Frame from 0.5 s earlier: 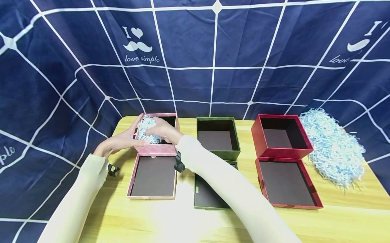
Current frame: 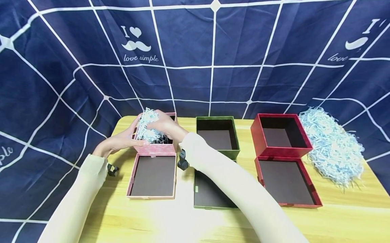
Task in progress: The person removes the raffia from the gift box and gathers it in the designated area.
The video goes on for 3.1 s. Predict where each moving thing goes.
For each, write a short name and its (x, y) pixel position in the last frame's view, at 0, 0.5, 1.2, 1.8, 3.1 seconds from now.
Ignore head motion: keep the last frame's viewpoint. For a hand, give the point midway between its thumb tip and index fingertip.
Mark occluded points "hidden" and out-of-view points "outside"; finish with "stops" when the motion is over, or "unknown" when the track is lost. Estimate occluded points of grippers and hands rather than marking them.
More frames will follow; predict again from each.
bunch of light blue raffia: (150, 127) (150, 119) (156, 104) (175, 98) (243, 109)
right hand: (154, 119) (154, 110) (163, 93) (181, 88) (250, 100)

